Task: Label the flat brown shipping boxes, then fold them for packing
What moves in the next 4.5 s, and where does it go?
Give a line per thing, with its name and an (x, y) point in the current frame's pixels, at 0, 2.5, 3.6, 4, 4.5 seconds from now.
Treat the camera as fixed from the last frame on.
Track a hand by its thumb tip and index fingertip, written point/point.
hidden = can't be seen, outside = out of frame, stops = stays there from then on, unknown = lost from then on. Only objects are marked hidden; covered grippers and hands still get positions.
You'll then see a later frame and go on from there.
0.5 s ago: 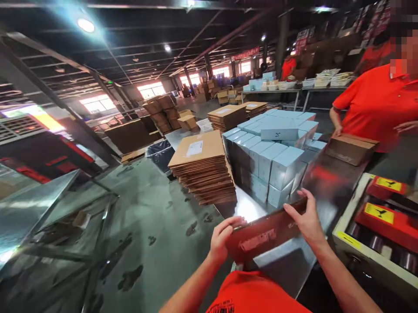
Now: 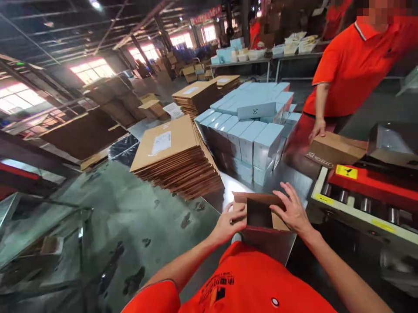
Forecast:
brown shipping box: (260, 213) (238, 203) (250, 211) (254, 216) (255, 216)
light blue product box: hidden hidden (314, 187) (303, 190) (294, 186)
left hand: (246, 221)/(246, 212) (218, 188)/(224, 186) (234, 189)/(237, 182) (238, 192)/(239, 185) (239, 193)/(240, 185)
right hand: (272, 207)/(273, 195) (243, 217)/(243, 195) (326, 197)/(328, 200) (317, 206)/(318, 208) (310, 203)/(309, 202)

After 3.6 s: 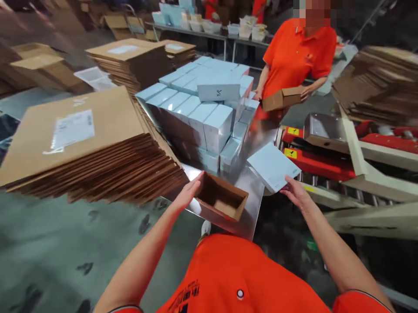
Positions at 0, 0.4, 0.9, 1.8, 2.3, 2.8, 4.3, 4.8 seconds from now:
brown shipping box: (221, 200) (228, 204) (229, 205) (230, 205) (231, 201) (234, 196) (271, 147) (284, 135)
light blue product box: (273, 167) (265, 171) (259, 169) (232, 201) (232, 201) hidden hidden hidden
left hand: (202, 180)/(204, 172) (206, 184)/(206, 174) (208, 185)/(208, 175) (206, 182)/(207, 179) (224, 194)/(215, 180) (220, 188)/(220, 189) (255, 146)/(251, 151) (272, 128)/(269, 136)
right hand: (282, 175)/(282, 177) (277, 184)/(276, 185) (273, 183)/(270, 182) (258, 219)/(268, 193) (255, 206)/(248, 199) (250, 197)/(246, 193) unknown

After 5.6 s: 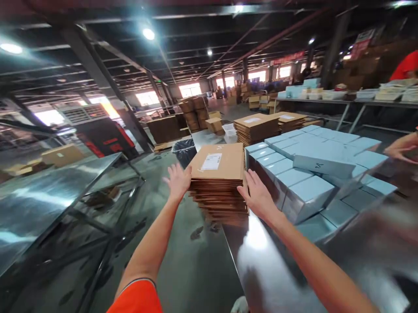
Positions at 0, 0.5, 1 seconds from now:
brown shipping box: (217, 162) (240, 200) outside
left hand: (189, 165)/(183, 164) (173, 252)/(175, 236) outside
right hand: (238, 185)/(244, 172) (286, 200)/(314, 169) outside

